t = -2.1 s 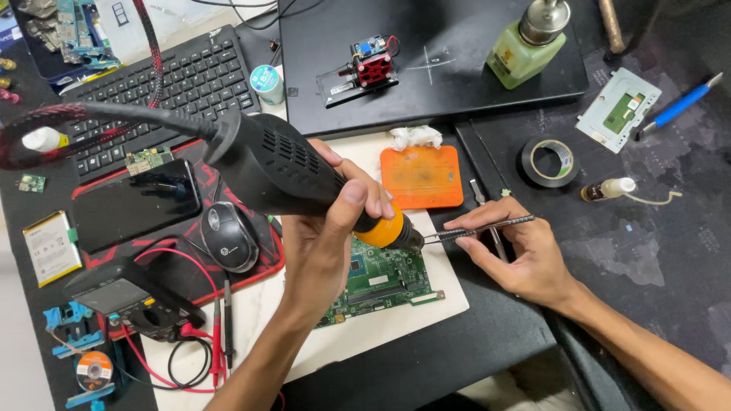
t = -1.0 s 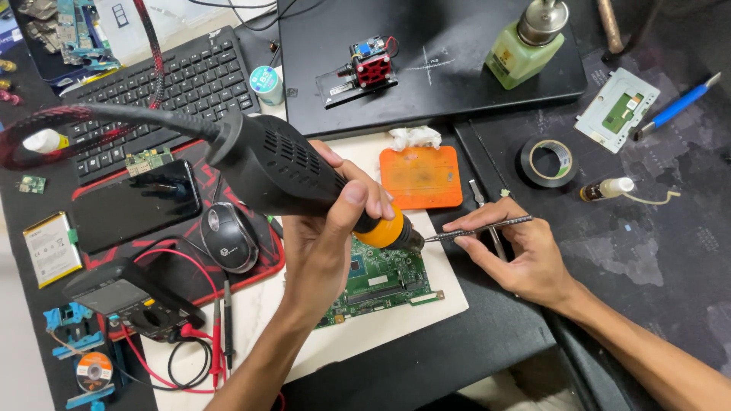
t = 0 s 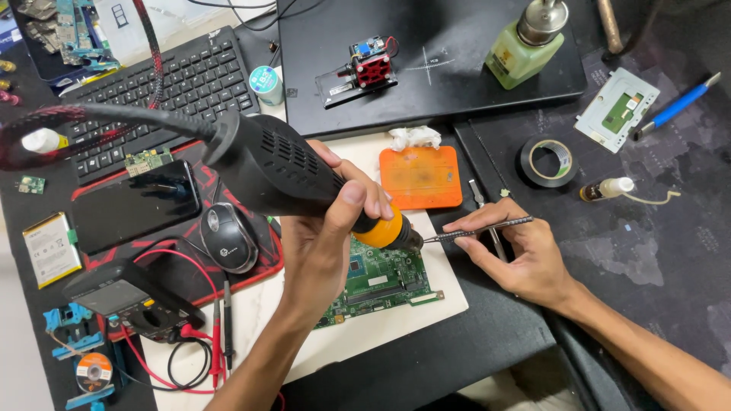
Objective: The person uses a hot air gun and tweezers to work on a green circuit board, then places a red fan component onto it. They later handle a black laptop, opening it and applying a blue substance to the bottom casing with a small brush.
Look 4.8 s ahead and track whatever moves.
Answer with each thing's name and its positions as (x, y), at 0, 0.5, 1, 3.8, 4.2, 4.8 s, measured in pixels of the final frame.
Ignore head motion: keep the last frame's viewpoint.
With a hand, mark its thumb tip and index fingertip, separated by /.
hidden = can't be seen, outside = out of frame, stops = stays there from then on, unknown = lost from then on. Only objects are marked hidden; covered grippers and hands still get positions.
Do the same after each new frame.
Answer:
black and orange hot air gun: (297, 178) (297, 179) (284, 183) outside outside hidden
metal tweezers: (476, 229) (475, 230) (504, 201) (535, 249) stops
left hand: (356, 186)/(340, 163) (354, 187)/(340, 162) (348, 192)/(331, 171) outside outside outside
right hand: (464, 245)/(464, 228) (463, 245)/(463, 228) (498, 218)/(491, 193) unknown

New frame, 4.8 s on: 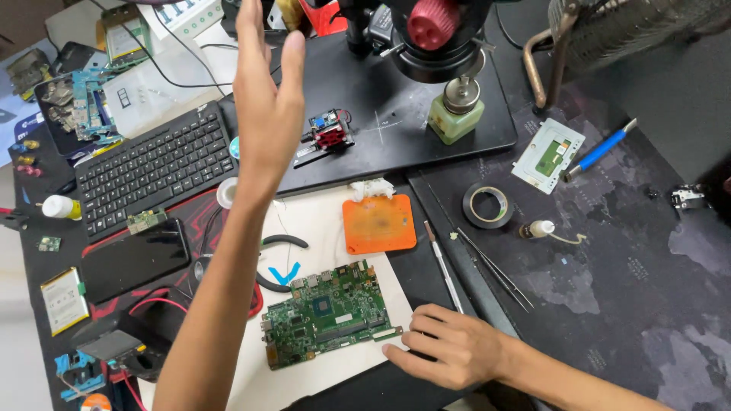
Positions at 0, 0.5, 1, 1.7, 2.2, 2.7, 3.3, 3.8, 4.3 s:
metal tweezers: (497, 269) hidden hidden hidden (473, 250) (512, 264) (571, 283) (563, 307) (556, 311)
crumpled white tissue: (372, 190) (373, 195) (378, 190) (394, 197) (370, 187) stops
tiny cotton wad: (453, 235) hidden hidden hidden hidden hidden (477, 258) stops
left hand: (294, 43)/outside (365, 206)/(364, 193) (372, 197)/(374, 188) (386, 206)/(381, 199) (439, 246)/(444, 232) (446, 242)/(448, 234) (466, 254)/(473, 262) (466, 257)/(471, 265) (463, 258)/(466, 266)
right hand: (409, 358)/(389, 342) (427, 259)/(424, 241) (387, 193)/(386, 180) (424, 213)/(424, 194) (497, 283)/(497, 257) (518, 284)/(518, 252) (542, 292)/(573, 270) (531, 306)/(561, 292) (524, 308)/(549, 295)

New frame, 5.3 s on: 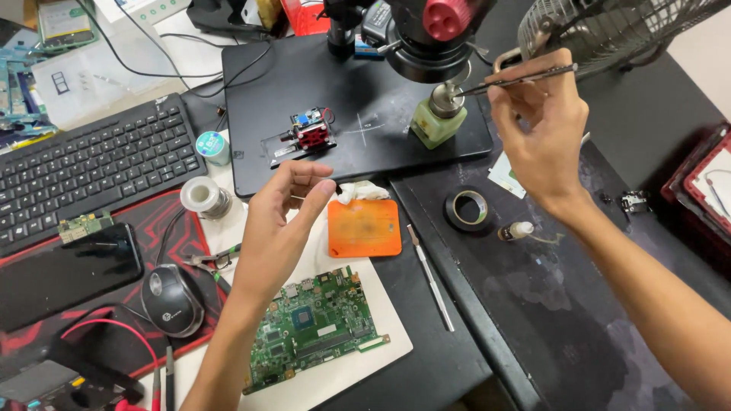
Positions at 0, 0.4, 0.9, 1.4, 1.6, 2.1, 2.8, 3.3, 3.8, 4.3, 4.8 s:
metal tweezers: (517, 80) (517, 80) (518, 83) (551, 120) (484, 225) (436, 275) (404, 315) (394, 326) (396, 326) (395, 320) (394, 318)
tiny cotton wad: (456, 95) (453, 99) (455, 99) (475, 129) (411, 237) (377, 286) stops
left hand: (331, 188)/(330, 175) (328, 232)/(318, 215) (351, 283)/(340, 263) (347, 293)/(334, 270) (333, 297)/(321, 275) (326, 286)/(319, 266) (332, 290)/(322, 268) stops
right hand: (496, 88)/(515, 77) (496, 89)/(512, 77) (497, 90)/(516, 78) (509, 134)/(533, 126) (470, 235)/(486, 217) (430, 287)/(435, 269) (408, 334)/(408, 325) (400, 350)/(404, 348) (405, 347)/(413, 347) (400, 344)/(410, 345) (401, 340)/(409, 342)

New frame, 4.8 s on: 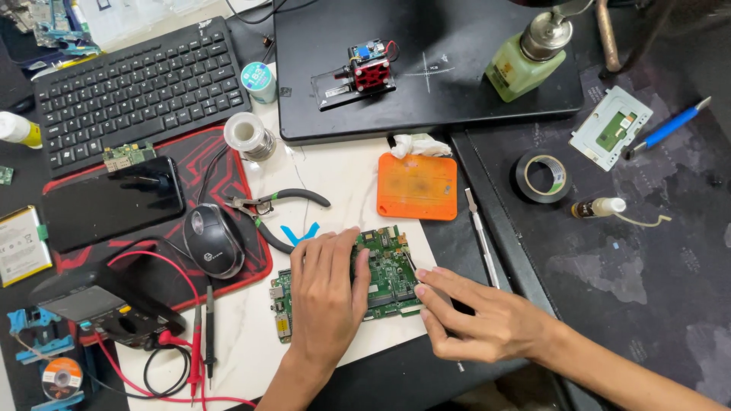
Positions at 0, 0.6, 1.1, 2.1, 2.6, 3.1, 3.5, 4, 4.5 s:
metal tweezers: (427, 288) (426, 291) (429, 288) (423, 296) (467, 280) (499, 258) (469, 270) (454, 273) (455, 268)
right hand: (434, 310)/(442, 314) (431, 309)/(446, 317) (433, 304)/(446, 311) (431, 313)/(443, 322) (448, 292)/(454, 277) (497, 275)/(502, 260) (465, 285)/(459, 256) (459, 289)/(436, 258) (452, 283)/(433, 256)

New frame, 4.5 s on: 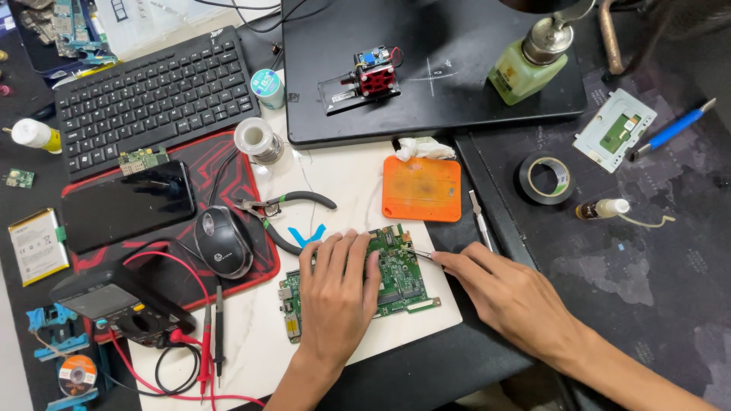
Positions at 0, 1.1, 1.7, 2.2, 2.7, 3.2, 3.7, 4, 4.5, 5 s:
metal tweezers: (459, 266) (461, 270) (468, 265) (531, 241) (528, 244) stops
red fan module with black battery: (372, 80) (372, 80) (372, 80) (372, 80) (372, 80) (372, 93) (360, 99) (355, 97) (356, 95) (360, 104)
crumpled white tissue: (425, 150) (425, 150) (425, 150) (425, 150) (425, 150) (425, 150) (404, 158) (403, 138) (454, 288) (411, 260)
tiny cotton wad: (409, 250) (405, 255) (420, 248) (487, 196) stops
left hand: (372, 257)/(363, 236) (371, 257)/(365, 238) (373, 258)/(366, 238) (367, 246)/(362, 233) (326, 97)/(318, 80) (330, 95)/(327, 90) (342, 115)/(320, 81) (340, 123)/(324, 77) (343, 103)/(328, 87) (348, 131)/(326, 87)
right hand: (456, 281)/(438, 255) (456, 281)/(440, 258) (472, 278)/(458, 255) (521, 249)/(523, 217) (498, 249)/(506, 214) (451, 168)/(460, 152) (417, 150)/(427, 148) (435, 123)/(443, 126) (445, 293)/(445, 265) (425, 268)/(415, 243)

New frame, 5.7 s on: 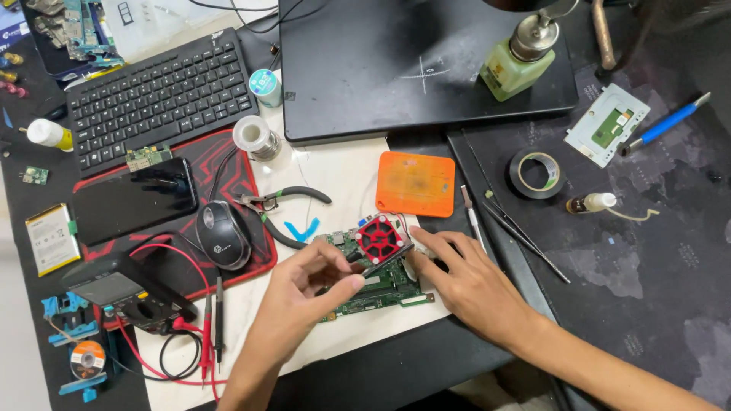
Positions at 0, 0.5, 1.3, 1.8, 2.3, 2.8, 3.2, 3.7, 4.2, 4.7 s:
crumpled white tissue: (411, 263) (415, 260) (415, 263) (417, 253) (415, 252) (414, 236) (423, 225) (414, 235) stops
left hand: (354, 279)/(342, 270) (368, 272)/(362, 259) (366, 266)/(361, 257) stops
right hand: (439, 280)/(409, 246) (440, 280)/(413, 252) (440, 281)/(417, 255) (436, 282)/(415, 259) (437, 283)/(415, 260) (442, 277)/(420, 251) (454, 263)/(427, 228) (437, 275)/(417, 254) stops

